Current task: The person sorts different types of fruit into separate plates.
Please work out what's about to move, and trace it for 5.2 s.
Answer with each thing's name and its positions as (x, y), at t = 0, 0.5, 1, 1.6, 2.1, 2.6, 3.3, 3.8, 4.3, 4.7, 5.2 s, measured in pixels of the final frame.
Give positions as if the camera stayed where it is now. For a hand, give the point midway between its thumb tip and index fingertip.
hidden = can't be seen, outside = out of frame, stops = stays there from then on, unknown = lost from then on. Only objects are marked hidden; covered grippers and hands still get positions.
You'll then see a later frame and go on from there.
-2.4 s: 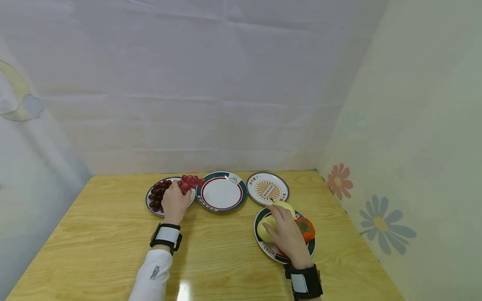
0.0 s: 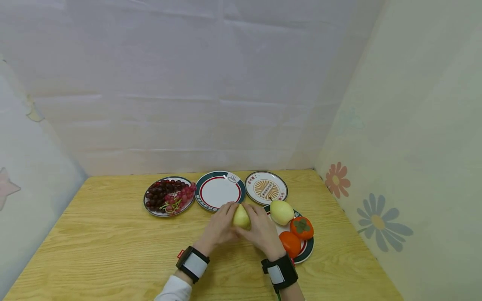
pale yellow pear: (241, 217) (215, 185) (214, 187) (214, 187) (209, 181) stops
pale yellow pear: (282, 212) (282, 212) (278, 208) (275, 211) (255, 203) (247, 205) (224, 196) (222, 192) stops
orange persimmon with green calyx: (302, 228) (302, 228) (302, 228) (302, 228) (302, 228) (302, 228) (302, 228) (299, 220) (297, 219) (282, 186) (276, 187)
left hand: (244, 218) (218, 187) (216, 189) (232, 196) (255, 207) (251, 206) (233, 195) (260, 221) (262, 232) stops
right hand: (244, 217) (259, 211) (275, 206) (282, 211) (262, 204) (254, 204) (274, 204) (305, 215) (301, 218) (287, 187) (279, 183)

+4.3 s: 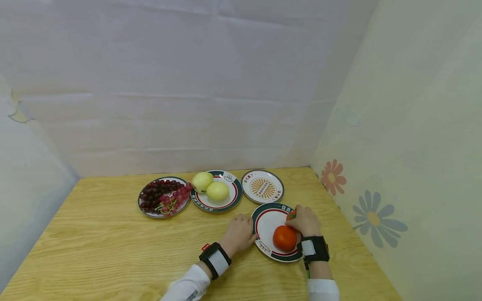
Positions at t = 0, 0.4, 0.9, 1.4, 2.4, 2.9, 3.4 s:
orange persimmon with green calyx: (294, 217) (278, 185) (272, 186) (276, 185) stops
red-orange persimmon: (285, 238) (285, 238) (285, 238) (285, 238) (272, 200) (257, 184) (256, 186)
right hand: (297, 216) (283, 185) (276, 182) (280, 196) (271, 200) (256, 185) (256, 185)

